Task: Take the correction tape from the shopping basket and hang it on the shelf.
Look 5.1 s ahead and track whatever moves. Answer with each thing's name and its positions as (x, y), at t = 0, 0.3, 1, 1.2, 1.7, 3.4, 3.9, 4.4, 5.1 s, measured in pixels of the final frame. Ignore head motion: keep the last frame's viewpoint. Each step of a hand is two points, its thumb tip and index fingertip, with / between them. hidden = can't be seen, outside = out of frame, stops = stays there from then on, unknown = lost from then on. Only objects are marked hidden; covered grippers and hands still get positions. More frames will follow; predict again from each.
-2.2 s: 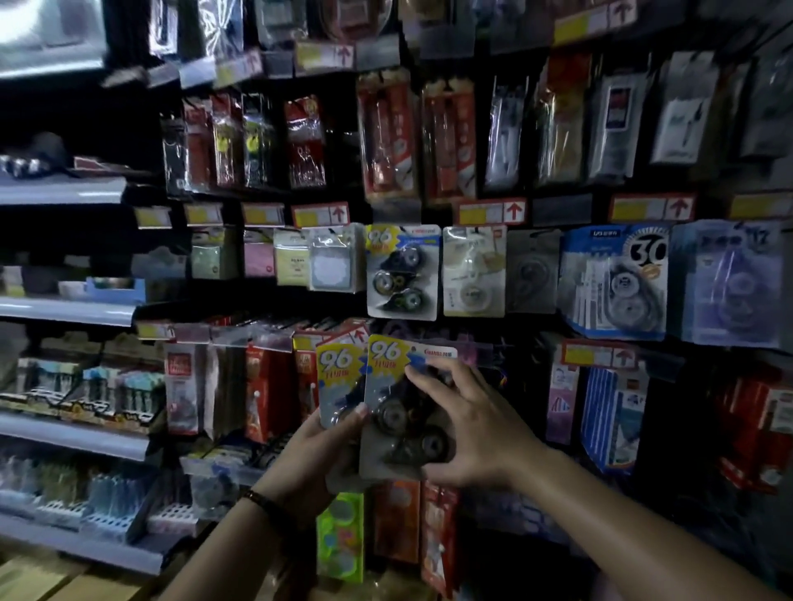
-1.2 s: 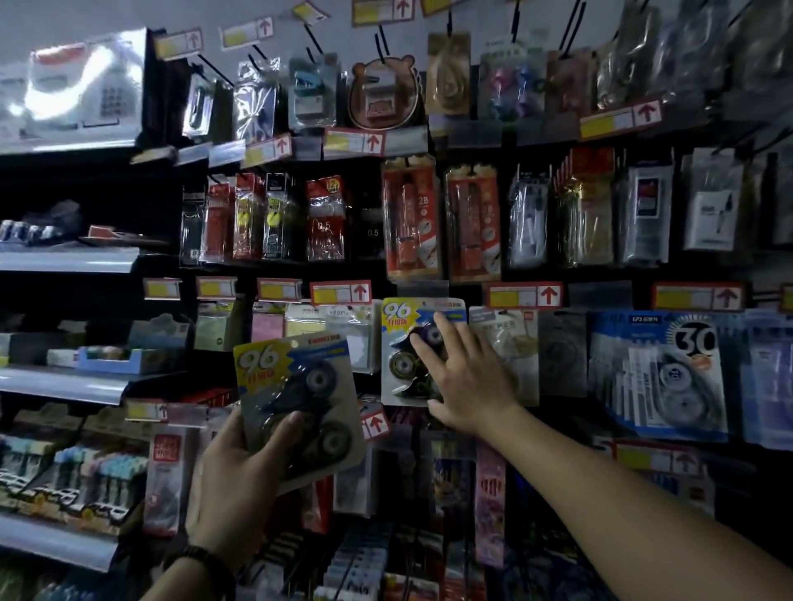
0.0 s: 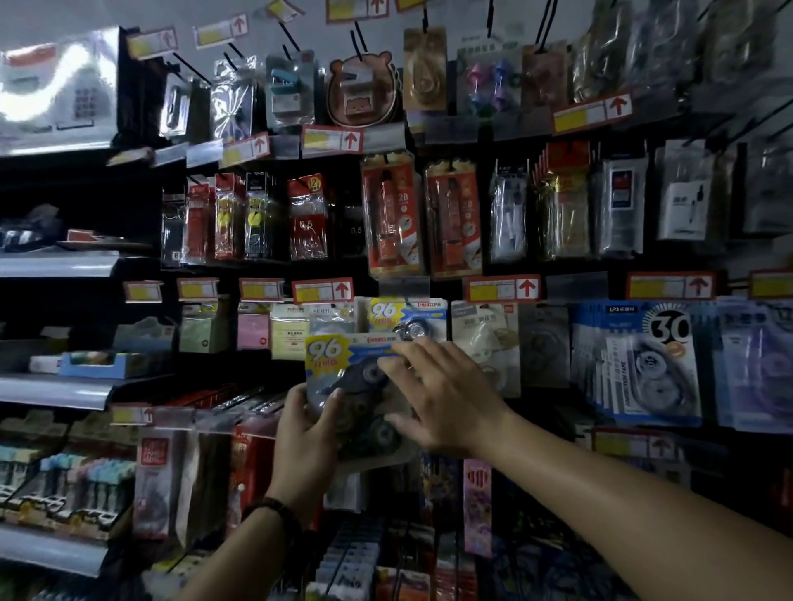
yellow-blue 96 correction tape pack: (359, 399) (380, 400) (407, 343) (404, 348) (404, 348) hidden hidden hidden hidden
left hand: (338, 389)/(335, 383) (361, 383)/(357, 376) (368, 403)/(344, 372) (370, 406)/(351, 377) (380, 426)/(369, 398) unknown
right hand: (389, 414)/(391, 360) (405, 458)/(392, 366) (428, 405)/(416, 336) (422, 403)/(409, 335) (422, 388)/(414, 354) outside outside outside outside

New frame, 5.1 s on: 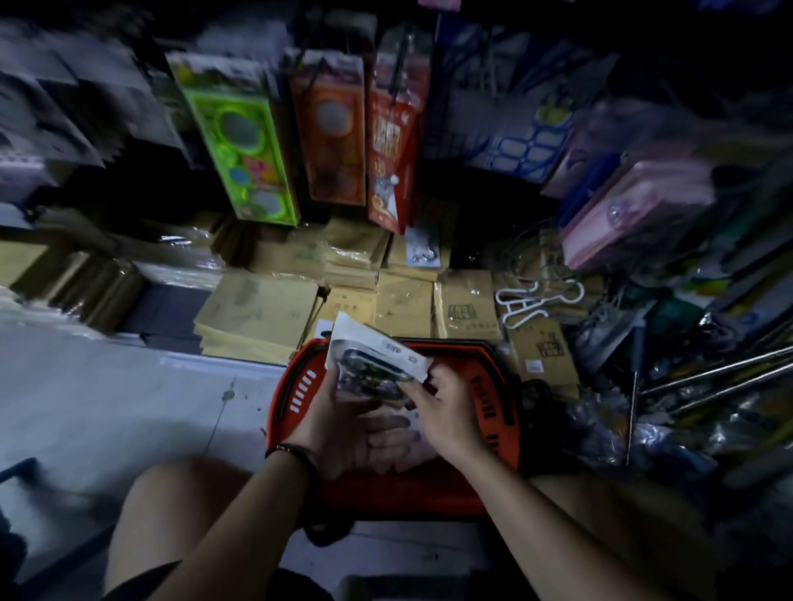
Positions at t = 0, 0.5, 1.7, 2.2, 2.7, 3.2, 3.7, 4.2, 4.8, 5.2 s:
yellow-blue 96 correction tape pack: (375, 366) (372, 346) outside outside hidden hidden hidden hidden hidden hidden
yellow-blue 96 correction tape pack: hidden (285, 284) (330, 21) (321, 109) outside hidden hidden hidden hidden hidden
left hand: (339, 355)/(397, 403) (339, 306)/(378, 307) outside/(417, 7) (249, 91)/(309, 76) outside unknown
right hand: (406, 380)/(403, 376) (434, 360)/(408, 358) (398, 90)/outside outside unknown

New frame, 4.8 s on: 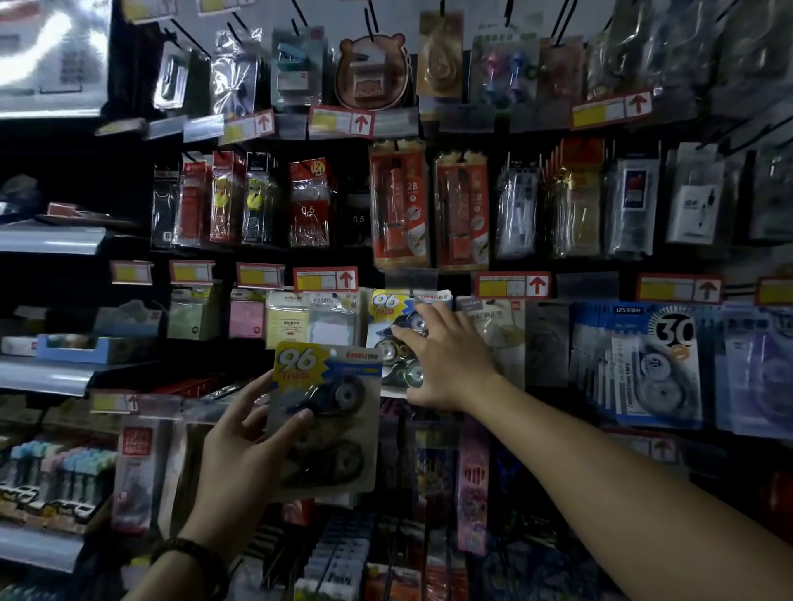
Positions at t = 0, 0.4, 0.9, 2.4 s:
yellow-blue 96 correction tape pack: (406, 343) (412, 336) (416, 310) hidden
yellow-blue 96 correction tape pack: (325, 419) (340, 419) (357, 412) (410, 342)
left hand: (307, 415)/(283, 367) (324, 413)/(305, 367) (330, 394)/(325, 368) (374, 418)/(368, 398)
right hand: (404, 394)/(397, 324) (426, 375)/(410, 326) (386, 387)/(393, 328) (412, 388)/(404, 321)

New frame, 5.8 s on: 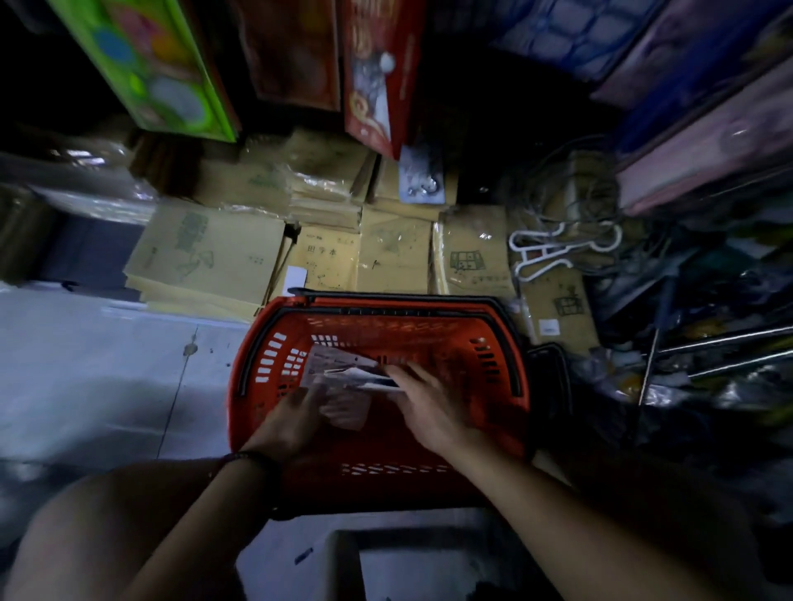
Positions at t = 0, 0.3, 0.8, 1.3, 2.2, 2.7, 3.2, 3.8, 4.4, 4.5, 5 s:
yellow-blue 96 correction tape pack: (362, 379) (356, 411) hidden hidden hidden hidden hidden hidden hidden hidden hidden
left hand: (313, 369)/(332, 399) (280, 339)/(360, 370) (271, 377)/(321, 271) unknown
right hand: (390, 388)/(376, 362) (434, 386)/(397, 369) (564, 339)/(447, 318) unknown

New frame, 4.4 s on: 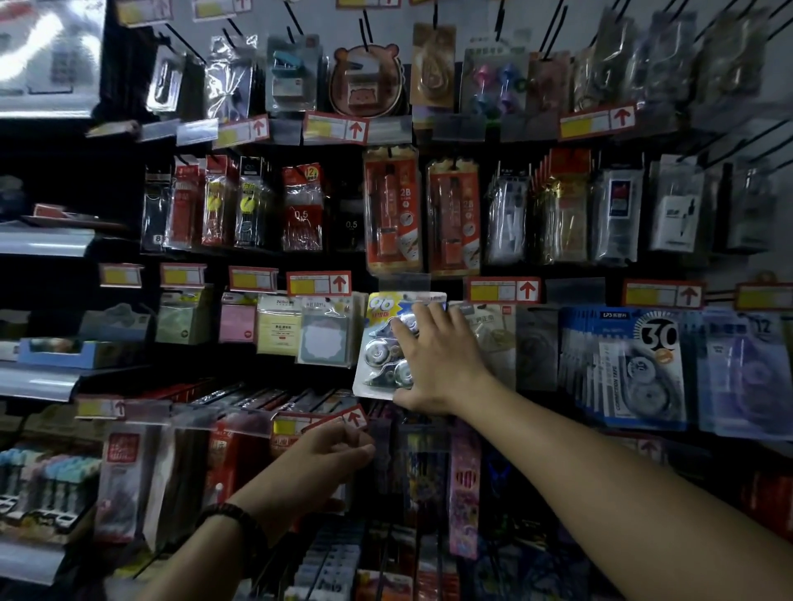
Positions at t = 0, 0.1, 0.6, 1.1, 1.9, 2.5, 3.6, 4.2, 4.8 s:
yellow-blue 96 correction tape pack: hidden hidden hidden hidden hidden outside outside outside (469, 543)
yellow-blue 96 correction tape pack: outside outside outside outside outside hidden hidden outside (385, 543)
left hand: (370, 453)/(371, 459) (368, 455)/(372, 461) (355, 557)/(357, 576) outside outside outside outside outside (383, 559)/(380, 537)
right hand: (394, 392)/(404, 320) (396, 392)/(402, 319) (413, 438)/(415, 406) outside outside outside outside outside outside/(460, 502)

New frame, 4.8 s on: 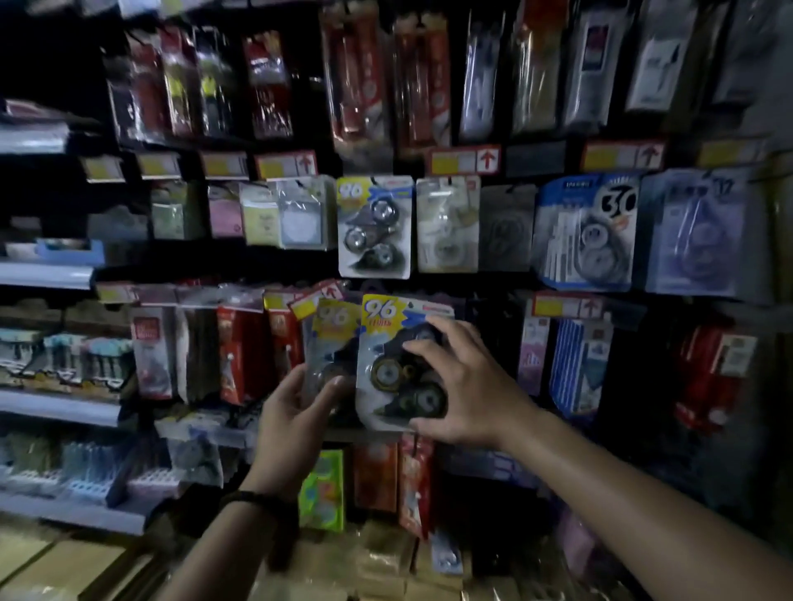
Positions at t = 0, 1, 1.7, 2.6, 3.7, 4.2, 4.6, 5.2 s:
yellow-blue 96 correction tape pack: (404, 363) (369, 219) (366, 191) hidden hidden hidden hidden hidden
yellow-blue 96 correction tape pack: (332, 359) (283, 242) (325, 250) (358, 214) (370, 219) (377, 220) stops
left hand: (341, 379)/(341, 367) (280, 260)/(274, 257) (314, 257)/(313, 255) (338, 281)/(338, 266) (397, 277)/(392, 205) (402, 272)/(402, 210) (408, 268)/(403, 209) (468, 259)/(456, 232)
right hand: (410, 425)/(407, 343) (375, 265)/(369, 209) (346, 294)/(339, 221) (363, 262)/(362, 203) (445, 270)/(442, 216) (442, 266)/(446, 222) (443, 268)/(445, 222) (563, 275)/(571, 229)

